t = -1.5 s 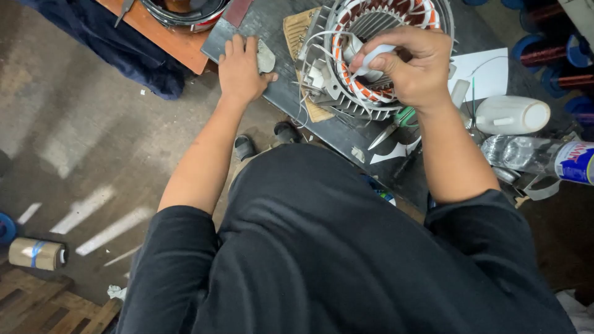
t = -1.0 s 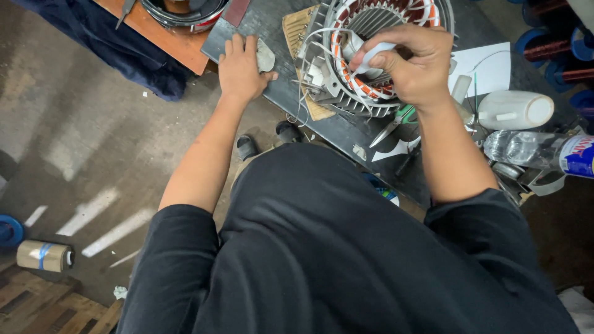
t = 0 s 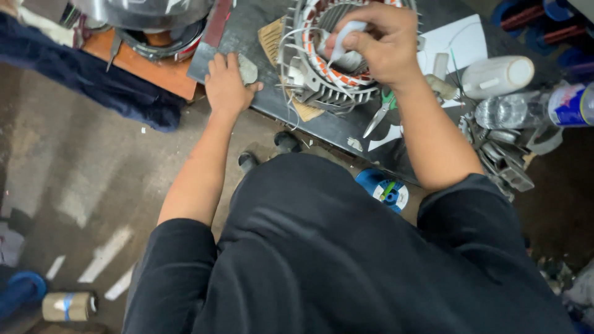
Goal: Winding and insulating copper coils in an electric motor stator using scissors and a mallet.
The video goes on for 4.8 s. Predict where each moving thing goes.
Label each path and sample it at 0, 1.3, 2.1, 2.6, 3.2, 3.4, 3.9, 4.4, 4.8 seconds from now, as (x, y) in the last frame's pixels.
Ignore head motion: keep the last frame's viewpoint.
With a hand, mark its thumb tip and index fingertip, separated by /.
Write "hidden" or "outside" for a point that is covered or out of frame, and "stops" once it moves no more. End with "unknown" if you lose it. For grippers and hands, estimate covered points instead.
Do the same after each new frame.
green-handled scissors: (382, 109) (387, 101) (410, 170) (368, 124) (354, 119) (353, 118) (350, 117) (408, 163) (403, 160)
small white squeeze bottle: (345, 39) (435, 139) stops
left hand: (261, 82)/(234, 58) (305, 44)/(305, 21) (306, 36)/(319, 36) (307, 11)/(313, 17) (310, 11)/(314, 18) (311, 10)/(316, 17) (309, 12)/(319, 21) outside (337, 78)/(351, 78)
right hand: (339, 37)/(339, 34) (402, 101)/(395, 81) (412, 168)/(420, 153) (345, 126)/(389, 126) (351, 118)/(377, 112) (352, 117)/(376, 110) (352, 115)/(375, 114) (388, 149)/(414, 157) (385, 151)/(403, 157)

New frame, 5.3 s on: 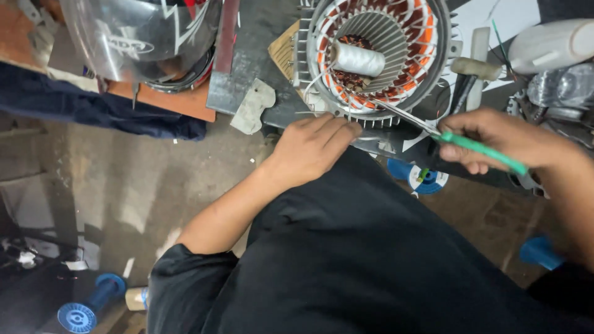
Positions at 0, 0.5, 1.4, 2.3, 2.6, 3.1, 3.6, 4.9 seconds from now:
spool of white thread: (358, 60) (358, 60) (358, 60) (358, 60) (358, 60) (358, 60) (375, 64) (148, 58)
green-handled scissors: (440, 135) (415, 126) (408, 131) (402, 133) (407, 137) (454, 128) (427, 114) (414, 124)
left hand: (349, 133)/(354, 132) (349, 137)/(352, 134) (352, 134)/(352, 132) (352, 136)/(354, 136) (354, 144)/(354, 147) (234, 29)/outside (347, 78)/(354, 61) (110, 46)/(137, 41)
right hand: (448, 156)/(452, 162) (413, 144)/(436, 149) (404, 148)/(432, 154) (398, 146)/(415, 158) (409, 152)/(426, 162) (453, 149)/(467, 137) (403, 148)/(418, 133) (195, 154)/(189, 159)

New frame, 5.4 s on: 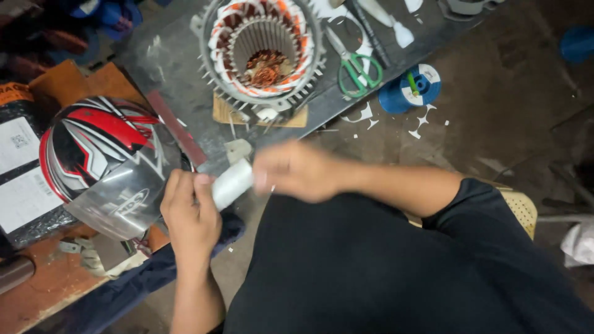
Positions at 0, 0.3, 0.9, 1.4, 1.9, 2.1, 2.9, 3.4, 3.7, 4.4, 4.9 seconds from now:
spool of white thread: (232, 184) (323, 202) (428, 206) (427, 186) (377, 162) (364, 180) (383, 100) (374, 59) (371, 41) outside outside
left hand: (198, 174)/(211, 181) (315, 181)/(311, 193) (450, 177)/(442, 199) (459, 164)/(448, 181) (349, 136)/(364, 152) (365, 151)/(353, 169) (359, 47)/(362, 79) outside/(389, 20) outside (261, 152)/(233, 142) (217, 134)/(190, 123)
right hand: (257, 181)/(249, 180) (329, 176)/(325, 178) (461, 167)/(453, 171) (471, 188)/(465, 190) (389, 204)/(389, 210) (376, 149)/(377, 152) (369, 88)/(372, 97) (401, 39)/(401, 36) (390, 34)/(389, 18) (343, 18)/outside (312, 13)/outside

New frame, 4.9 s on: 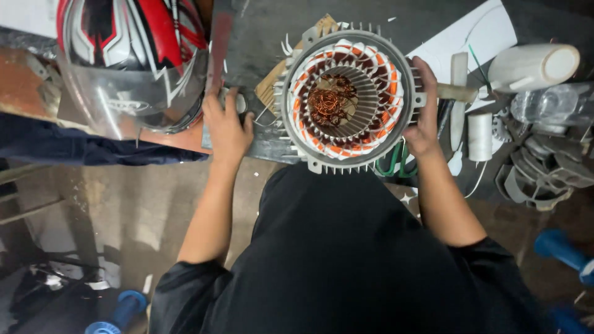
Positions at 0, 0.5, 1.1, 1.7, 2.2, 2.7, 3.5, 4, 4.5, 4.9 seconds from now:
finned motor stator with copper windings: (347, 100) (345, 107) (326, 90) (342, 163) (346, 152) (355, 103) (353, 41) (347, 86) (356, 98) (361, 104)
left hand: (250, 113)/(235, 88) (269, 92)/(301, 52) (237, 47)/(263, 42) (269, 90)/(295, 96) (285, 172)/(280, 136) (271, 97)/(268, 67) (250, 5)/(273, 5) (259, 61)/(279, 56) (358, 128)/(358, 79) (369, 184)/(361, 127)
right hand: (410, 132)/(417, 64) (402, 135)/(399, 70) (408, 87)/(393, 43) (395, 92)/(388, 103) (406, 174)/(407, 139) (437, 90)/(423, 39) outside (431, 36)/(412, 38) (392, 123)/(380, 91) (429, 130)/(429, 117)

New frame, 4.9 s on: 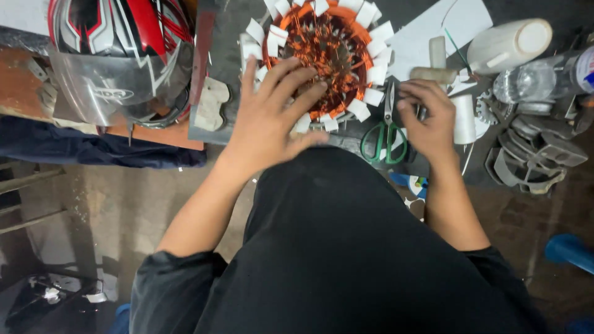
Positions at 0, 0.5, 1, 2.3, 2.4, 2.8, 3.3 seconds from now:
finned motor stator with copper windings: (317, 58) (327, 63) (320, 68) (291, 54) (291, 54) (309, 56) (297, 45)
flat pale tapered stick: (438, 60) (438, 60) (442, 77) (371, 81) (403, 78) (424, 59) (287, 2)
left hand: (332, 140)/(324, 87) (334, 118)/(316, 106) (327, 132)/(312, 113) (367, 129)/(365, 77) (339, 122)/(328, 63) (346, 87)/(342, 84) (339, 130)/(342, 97)
right hand: (401, 100)/(400, 87) (447, 133)/(446, 127) (431, 112)/(450, 93) (438, 50)/(425, 52) (490, 65)/(517, 40) (550, 86)/(515, 68) (449, 64)/(394, 83)

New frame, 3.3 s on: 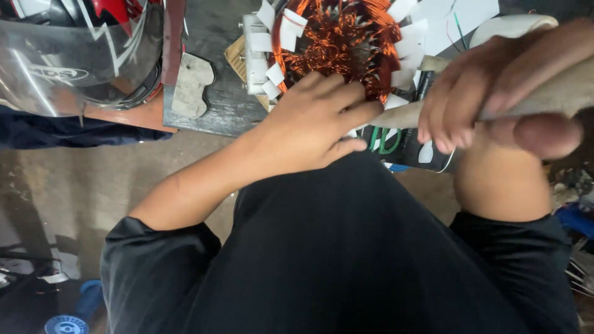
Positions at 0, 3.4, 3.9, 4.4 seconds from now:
finned motor stator with copper windings: (332, 48) hidden (331, 54) (338, 71)
flat pale tapered stick: (473, 107) (424, 156) (417, 110) (535, 165)
right hand: (574, 143)/(472, 130) (483, 129)/(481, 147) (379, 74)/(400, 96) (590, 193)/(588, 177)

